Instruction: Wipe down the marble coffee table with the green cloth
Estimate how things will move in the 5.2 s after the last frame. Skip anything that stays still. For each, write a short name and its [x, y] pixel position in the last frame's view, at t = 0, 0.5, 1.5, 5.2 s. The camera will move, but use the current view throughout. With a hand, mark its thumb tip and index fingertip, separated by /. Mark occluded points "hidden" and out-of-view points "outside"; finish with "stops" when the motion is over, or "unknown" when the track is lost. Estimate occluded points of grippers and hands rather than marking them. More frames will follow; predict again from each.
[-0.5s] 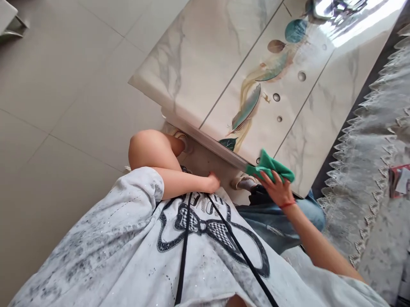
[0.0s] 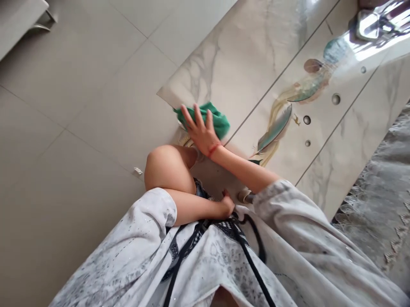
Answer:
green cloth: [205, 120] [217, 132] [326, 207] hidden
left hand: [224, 213]/[228, 210] [217, 208]/[217, 207] [217, 199]/[217, 200] unknown
right hand: [190, 127]/[175, 115] [212, 148]/[204, 133] [325, 212]/[327, 200] unknown

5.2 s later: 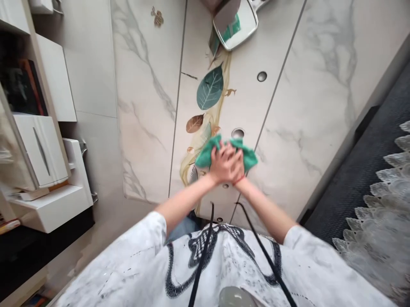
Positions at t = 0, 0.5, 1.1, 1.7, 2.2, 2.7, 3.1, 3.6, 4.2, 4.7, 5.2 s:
green cloth: hidden hidden [209, 182] [214, 184] [211, 168] [203, 179] [211, 101] [187, 200] [203, 77] [173, 189] [163, 52]

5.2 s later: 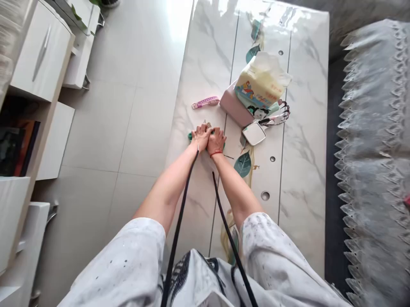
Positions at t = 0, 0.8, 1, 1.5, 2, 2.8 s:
green cloth: [204, 136] [190, 237] [187, 159] [179, 144] [163, 255] [163, 241]
right hand: [211, 135]/[210, 133] [193, 233]/[185, 229] [190, 157]/[188, 152] [177, 142]/[178, 139] [155, 262]/[148, 259] [150, 249]/[149, 245]

